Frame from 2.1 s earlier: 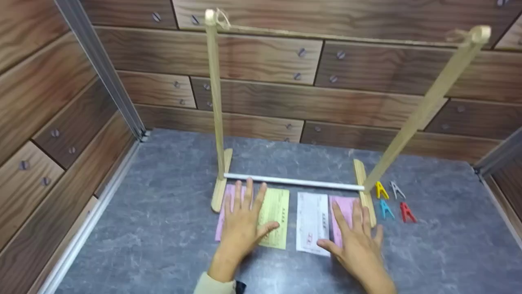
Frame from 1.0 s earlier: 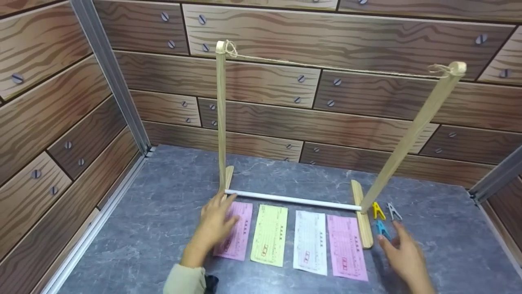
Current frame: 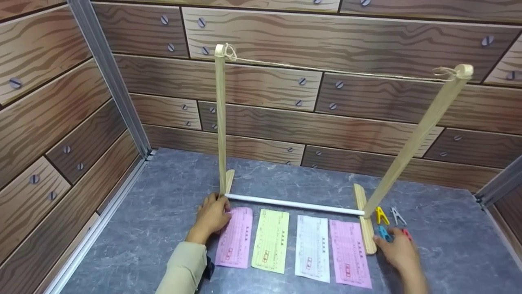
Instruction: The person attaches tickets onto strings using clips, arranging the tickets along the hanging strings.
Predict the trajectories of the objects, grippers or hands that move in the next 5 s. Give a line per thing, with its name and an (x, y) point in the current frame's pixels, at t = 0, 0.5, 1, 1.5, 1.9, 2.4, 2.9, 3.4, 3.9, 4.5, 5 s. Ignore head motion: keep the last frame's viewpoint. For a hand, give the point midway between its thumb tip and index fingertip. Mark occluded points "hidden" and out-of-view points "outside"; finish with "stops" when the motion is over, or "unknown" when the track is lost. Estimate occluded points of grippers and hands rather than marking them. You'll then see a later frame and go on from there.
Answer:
pink paper ticket: (235, 238) (235, 239) (241, 230) (238, 214) (241, 197) (237, 184) (241, 154) (241, 111) (236, 102) stops
blue plastic clip: (384, 233) (386, 237) (385, 237) (380, 230) (382, 224) (393, 223) (398, 207) (391, 189) (375, 167) (356, 148) (339, 137)
left hand: (236, 214) (236, 212) (238, 203) (235, 188) (235, 177) (238, 153) (246, 121) (251, 79) (246, 69) (245, 58) (247, 61)
right hand: (385, 234) (389, 242) (394, 245) (392, 231) (394, 218) (406, 210) (409, 199) (400, 182) (385, 159) (369, 140) (354, 129)

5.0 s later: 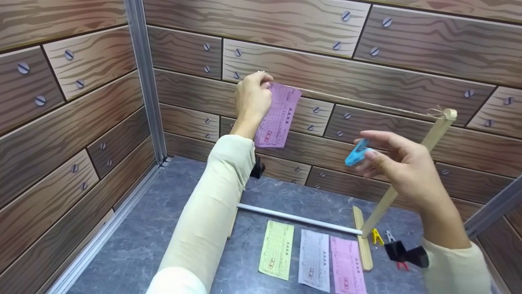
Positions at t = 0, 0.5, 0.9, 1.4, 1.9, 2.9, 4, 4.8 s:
blue plastic clip: (356, 154) (348, 150) (342, 145) (341, 145) (339, 145) (335, 139) (321, 109) (291, 72)
right hand: (367, 149) (357, 145) (350, 142) (349, 141) (347, 141) (343, 134) (328, 105) (297, 71)

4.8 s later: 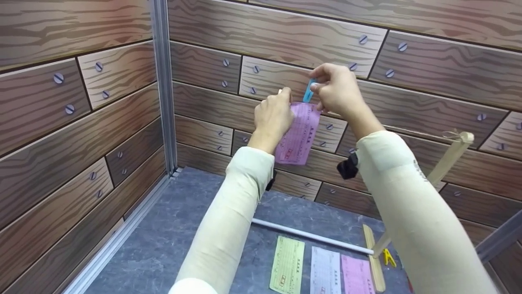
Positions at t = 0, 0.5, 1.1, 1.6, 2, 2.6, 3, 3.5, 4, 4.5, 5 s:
blue plastic clip: (310, 91) (309, 98) (303, 104) (302, 105) (303, 105) (298, 109) stops
left hand: (294, 110) (294, 110) (295, 111) (294, 111) (295, 112) (287, 140) (281, 193) (282, 226) (287, 240) (287, 247) (282, 244)
right hand: (317, 90) (318, 94) (312, 101) (310, 105) (315, 102) (385, 125) (444, 180) (443, 215) (422, 250) (418, 287) (415, 293)

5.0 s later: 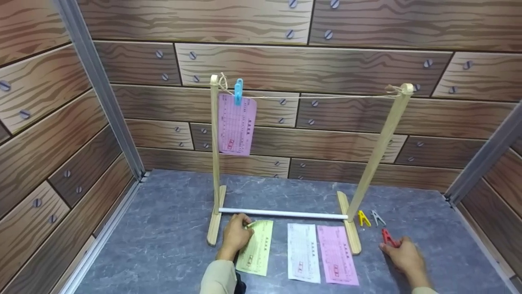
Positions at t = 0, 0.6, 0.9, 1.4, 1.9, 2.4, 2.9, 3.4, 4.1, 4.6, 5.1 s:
green paper ticket: (255, 247) (263, 247) (260, 248) (260, 245) (261, 237) (262, 223) (266, 210) (270, 196) (279, 166) (282, 143) (288, 134)
red plastic clip: (387, 238) (394, 239) (398, 241) (393, 245) (386, 237) (386, 226) (380, 208) (376, 198) (369, 182) (358, 171) (349, 160)
left hand: (259, 228) (258, 225) (258, 224) (256, 223) (258, 212) (260, 200) (263, 188) (265, 175) (272, 145) (274, 123) (275, 104)
right hand: (392, 247) (400, 246) (405, 247) (403, 244) (396, 231) (394, 215) (389, 203) (383, 193) (375, 178) (363, 169) (355, 159)

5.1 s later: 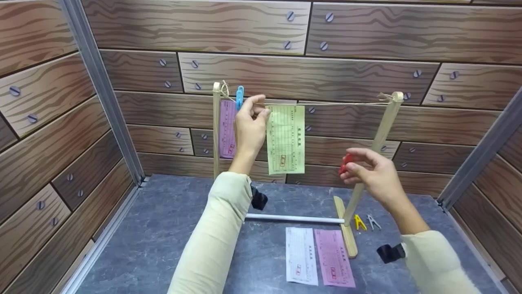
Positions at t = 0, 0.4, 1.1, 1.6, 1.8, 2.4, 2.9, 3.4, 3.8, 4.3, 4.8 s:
red plastic clip: (345, 164) (345, 146) (311, 105) (292, 99) (290, 100) (285, 105) stops
left hand: (274, 110) (276, 111) (277, 114) (277, 115) (278, 115) (277, 116) (277, 118) (274, 117) (273, 131) (282, 169) (283, 205)
right hand: (350, 163) (349, 146) (317, 105) (299, 95) (296, 96) (290, 104) (289, 104) (321, 108) (350, 125) (371, 161) (374, 201)

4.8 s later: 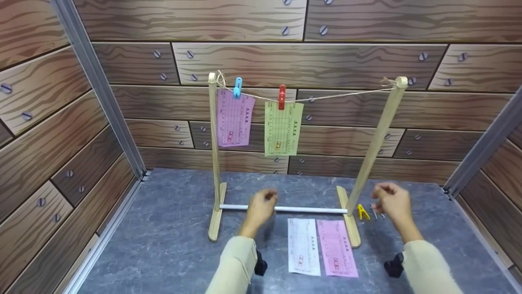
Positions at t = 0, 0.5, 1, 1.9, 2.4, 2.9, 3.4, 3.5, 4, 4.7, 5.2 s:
white paper ticket: (303, 247) (303, 247) (304, 245) (302, 242) (295, 237) (293, 238) (293, 238) (293, 238) (292, 237) (298, 225) (301, 209)
yellow plastic clip: (363, 212) (362, 211) (363, 212) (366, 212) (370, 211) (372, 214) (371, 218) (371, 217) (373, 222) (378, 194) (376, 176)
left hand: (284, 197) (295, 221) (298, 226) (293, 226) (288, 218) (285, 219) (285, 219) (285, 218) (286, 214) (292, 201) (298, 185)
right hand: (378, 190) (372, 215) (368, 216) (374, 219) (378, 219) (381, 220) (382, 221) (382, 220) (385, 216) (388, 191) (387, 174)

